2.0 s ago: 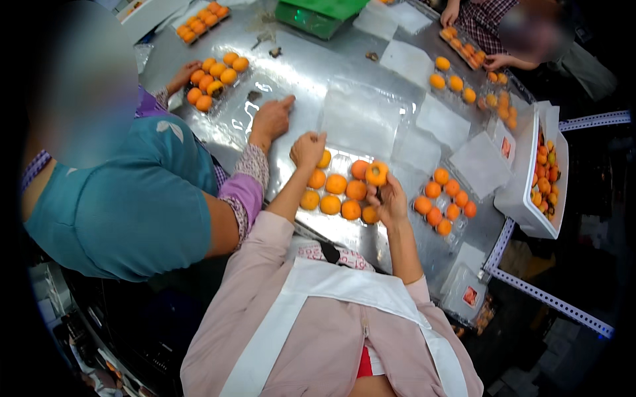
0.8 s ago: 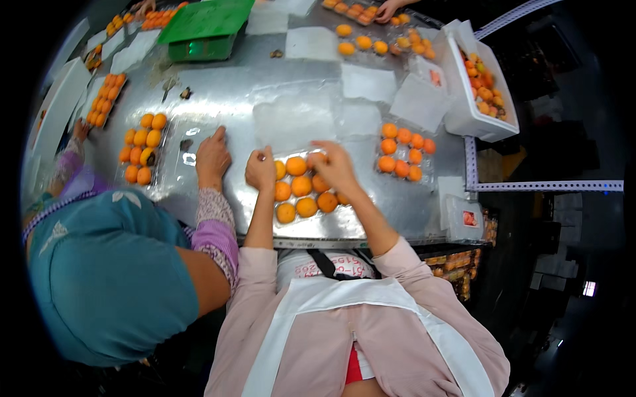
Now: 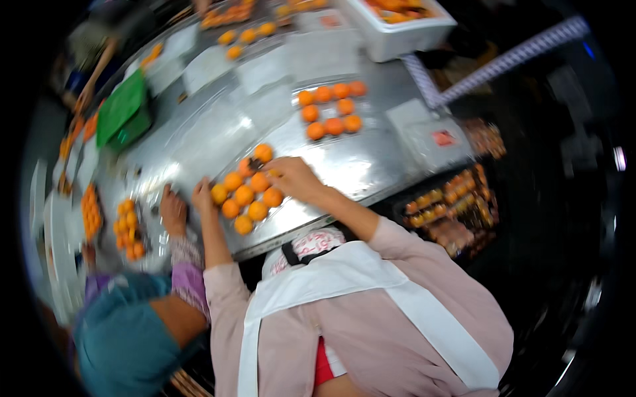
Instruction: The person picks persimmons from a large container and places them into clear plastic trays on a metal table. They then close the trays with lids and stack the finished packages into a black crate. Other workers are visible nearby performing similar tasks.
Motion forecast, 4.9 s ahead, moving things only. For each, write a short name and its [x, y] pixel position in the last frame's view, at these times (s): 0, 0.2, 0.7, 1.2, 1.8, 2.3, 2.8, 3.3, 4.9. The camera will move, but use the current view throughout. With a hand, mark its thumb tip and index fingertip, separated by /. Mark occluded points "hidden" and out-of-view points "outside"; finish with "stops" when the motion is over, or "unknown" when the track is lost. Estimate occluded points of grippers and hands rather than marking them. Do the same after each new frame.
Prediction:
clear plastic clamshell tray: [238, 169] [238, 169] [247, 178] [244, 184] [244, 199] [245, 194] [244, 193] [252, 186] [238, 176]
left hand: [206, 177]/[210, 178] [210, 173]/[208, 175] [216, 171]/[215, 172] [222, 178]/[205, 175] [236, 208]/[234, 211] [251, 215]/[246, 214] [243, 205]/[245, 210] [241, 207]/[248, 207] [257, 160]/[253, 157]
right hand: [276, 179]/[272, 168] [304, 171]/[300, 161] [242, 145]/[235, 133] [246, 142]/[234, 141] [276, 192]/[264, 186] [282, 194]/[265, 187] [277, 194]/[262, 186] [273, 195]/[262, 190] [244, 132]/[235, 131]

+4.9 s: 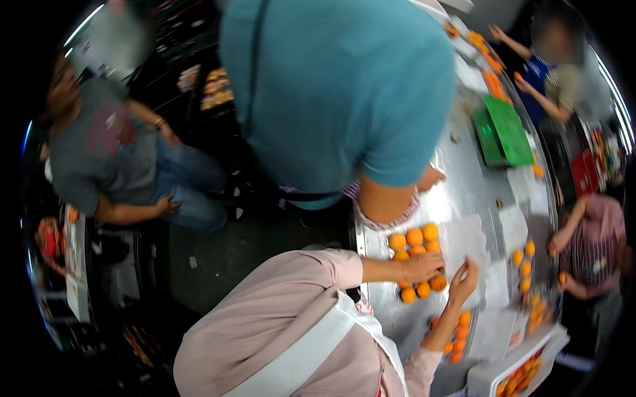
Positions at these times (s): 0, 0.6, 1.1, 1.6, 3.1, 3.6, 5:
reddish-orange persimmon: hidden [449, 264] [449, 261] [445, 274] hidden [429, 274] [429, 274]
dark dried persimmon calyx: hidden [275, 248] [325, 263] hidden hidden [426, 291] [384, 346]
left hand: [437, 273]/[440, 269] [266, 226]/[290, 231] [311, 237]/[339, 250] [421, 264]/[425, 256] [452, 231]/[448, 215] [461, 218]/[445, 217] [450, 209]/[441, 203]
right hand: [462, 265]/[465, 257] [444, 266]/[451, 254] [463, 258]/[447, 253] [454, 276]/[446, 266] [446, 251]/[447, 247] [431, 296]/[424, 294] [392, 350]/[387, 351]

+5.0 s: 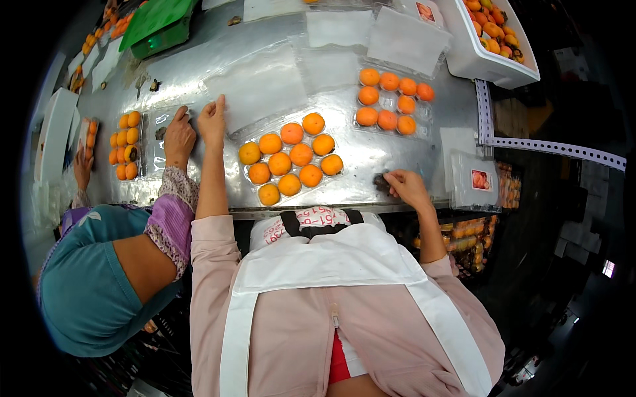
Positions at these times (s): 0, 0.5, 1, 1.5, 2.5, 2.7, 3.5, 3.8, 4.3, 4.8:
yellow-orange persimmon: [332, 165] [331, 166] [347, 155] [344, 160] [333, 163] [332, 166] hidden hidden hidden hidden
orange persimmon: [279, 164] [279, 164] [279, 164] [279, 164] [279, 164] [279, 164] [270, 169] [282, 139] [281, 158] [274, 159]
left hand: [223, 98]/[220, 104] [224, 109]/[220, 114] [226, 109]/[227, 113] [226, 110]/[226, 113] [232, 112]/[230, 112] [235, 114]/[231, 115] [239, 125]/[224, 125] [238, 125]/[230, 125] [242, 128]/[239, 126] [239, 128]/[237, 125]
right hand: [387, 176]/[390, 177] [334, 176]/[335, 156] [356, 147]/[343, 152] [345, 160]/[335, 152] [336, 176]/[332, 155] [333, 178]/[332, 155] [288, 161]/[290, 151] [305, 123]/[288, 131] [298, 138]/[288, 141] [291, 164]/[281, 144]

